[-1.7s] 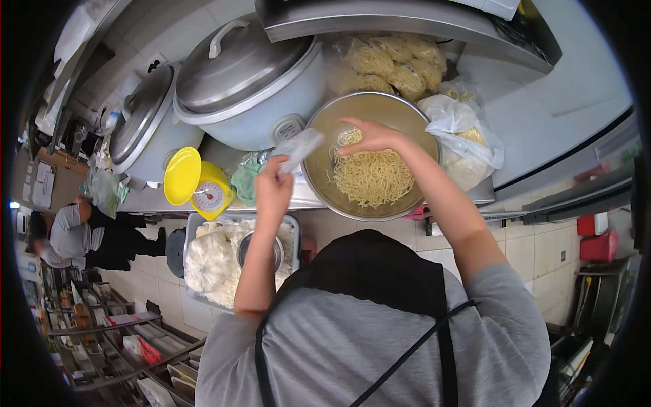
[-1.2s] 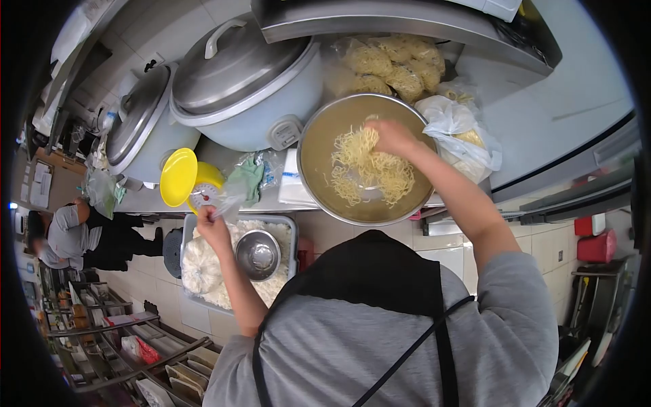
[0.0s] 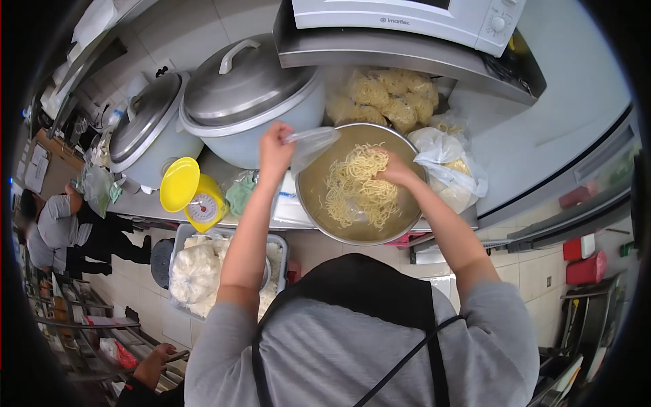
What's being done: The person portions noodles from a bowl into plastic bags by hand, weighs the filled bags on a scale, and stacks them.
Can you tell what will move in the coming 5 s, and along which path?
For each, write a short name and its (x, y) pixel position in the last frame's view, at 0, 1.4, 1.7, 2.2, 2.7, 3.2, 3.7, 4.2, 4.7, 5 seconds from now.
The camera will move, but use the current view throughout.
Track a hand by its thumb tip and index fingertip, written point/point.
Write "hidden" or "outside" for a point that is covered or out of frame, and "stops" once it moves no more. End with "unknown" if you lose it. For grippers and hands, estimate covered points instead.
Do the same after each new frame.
small clear plastic portion bag: (312, 146) (355, 166) (343, 181) (343, 184) (345, 178) (300, 176) (161, 173) (161, 181) stops
handful of yellow noodles: (364, 167) (361, 175) (345, 188) (344, 187) (347, 187) (302, 179) (163, 177) (163, 183) stops
left hand: (291, 140)/(289, 132) (356, 141)/(356, 137) (337, 150)/(337, 144) (328, 177)/(332, 154) (334, 179)/(335, 153) (262, 160)/(267, 131) (138, 153)/(137, 146) (131, 167)/(130, 163) stops
right hand: (371, 177)/(366, 155) (343, 156)/(341, 148) (346, 172)/(347, 161) (361, 162)/(351, 154) (354, 81)/(347, 75) (376, 165)/(370, 149) (376, 205)/(374, 190) (376, 201)/(373, 189) stops

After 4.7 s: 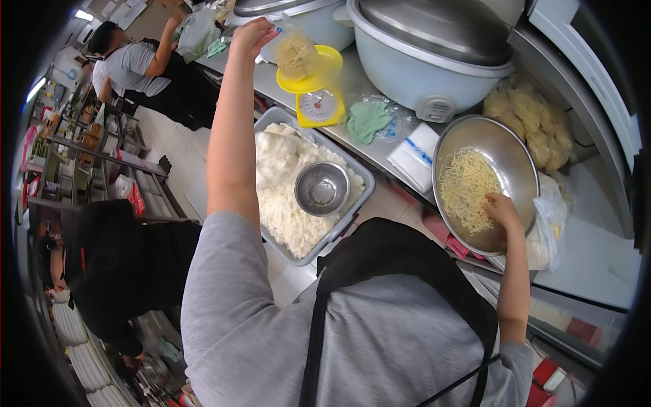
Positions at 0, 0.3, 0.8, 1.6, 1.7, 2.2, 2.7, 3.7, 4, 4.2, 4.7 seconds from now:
small clear plastic portion bag: (294, 53) (295, 55) (297, 57) (300, 50) (299, 46) (399, 77) (561, 163) (539, 148) stops
handful of yellow noodles: (294, 56) (295, 57) (297, 59) (299, 53) (299, 49) (400, 82) (558, 164) (542, 151) stops
left hand: (269, 23)/(269, 18) (270, 23)/(269, 18) (269, 35)/(251, 16) (283, 22)/(284, 24) (279, 14)/(281, 15) outside (573, 134)/(574, 134) (569, 182)/(567, 179) (541, 182)/(539, 175) (563, 195)/(571, 171) (562, 172)/(565, 164)
right hand: (486, 207)/(488, 196) (485, 207)/(488, 195) (486, 207)/(489, 196) (502, 206)/(506, 191) (502, 205)/(506, 190) (514, 209)/(517, 197) (546, 270)/(549, 264) unknown

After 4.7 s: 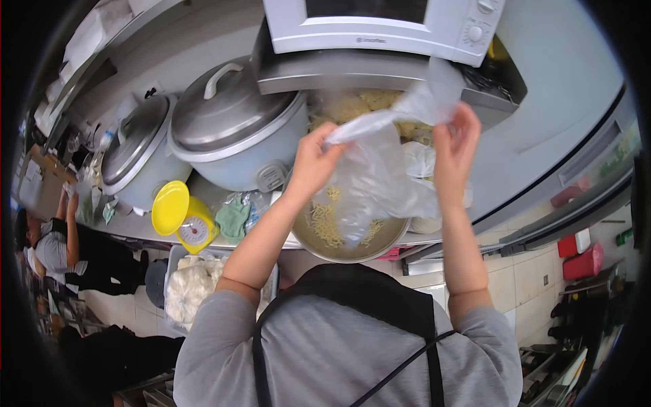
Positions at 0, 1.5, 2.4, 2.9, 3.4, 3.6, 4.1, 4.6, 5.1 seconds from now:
large translucent plastic bag: (378, 163) (315, 194) (350, 182) (333, 174) (350, 162) (345, 170) (353, 188) (363, 202) (310, 196)
left hand: (356, 155)/(357, 145) (297, 156)/(306, 149) (336, 177)/(327, 164) (248, 185)/(248, 184) (315, 153)/(310, 148) (298, 147)/(297, 146) (308, 190)/(293, 167) (286, 208)/(291, 208) (233, 181)/(241, 169)
right hand: (408, 144)/(430, 118) (356, 198)/(354, 166) (356, 164)/(358, 154) (416, 151)/(413, 138) (391, 128)/(394, 106) (344, 186)/(346, 175) (370, 181)/(372, 177) (423, 181)/(429, 180) (380, 221)/(390, 216)

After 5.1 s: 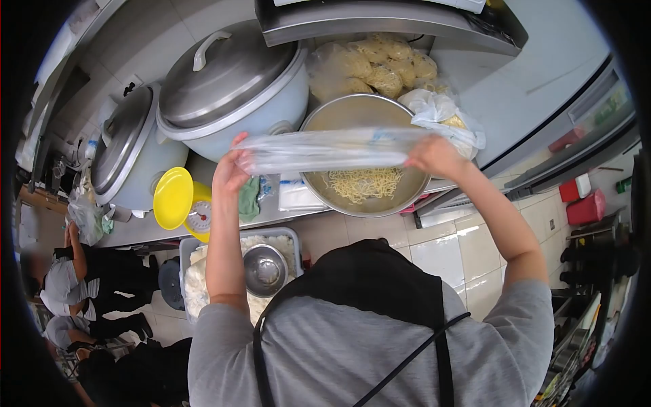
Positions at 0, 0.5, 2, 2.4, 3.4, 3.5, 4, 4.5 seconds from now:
small clear plastic portion bag: (384, 80) (384, 80) (374, 135) (372, 166) (373, 84) (401, 98) (467, 120) (425, 98)
handful of yellow noodles: (384, 80) (384, 80) (376, 142) (375, 169) (372, 85) (400, 98) (466, 121) (427, 130)
large translucent plastic bag: (331, 151) (366, 159) (374, 165) stops
left hand: (242, 149)/(248, 136) (334, 164)/(334, 132) (381, 109)/(375, 92) (376, 162)/(375, 158) (391, 74)/(392, 66) (421, 88)/(426, 78) (494, 103)/(496, 108) (448, 125)/(447, 99)
right hand: (409, 166)/(416, 161) (405, 172)/(376, 149) (393, 86)/(390, 92) (394, 169)/(395, 149) (413, 126)/(423, 89) (458, 134)/(476, 100) (524, 142)/(523, 134) (490, 102)/(480, 109)

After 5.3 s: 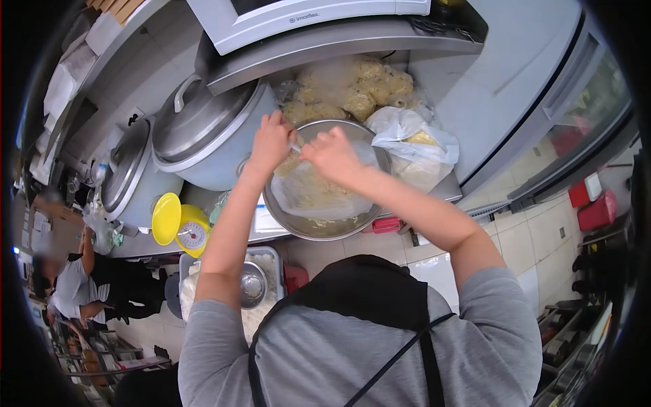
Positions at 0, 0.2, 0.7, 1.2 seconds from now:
small clear plastic portion bag: (301, 153) (310, 172) (303, 155) (314, 182)
handful of yellow noodles: (326, 170) (310, 174) (303, 156) (315, 184)
left hand: (293, 134)/(290, 130) (318, 129)/(317, 128) (295, 139)/(292, 137) (307, 167)/(302, 161)
right hand: (317, 153)/(314, 152) (343, 119)/(340, 111) (303, 134)/(307, 138) (318, 158)/(312, 150)

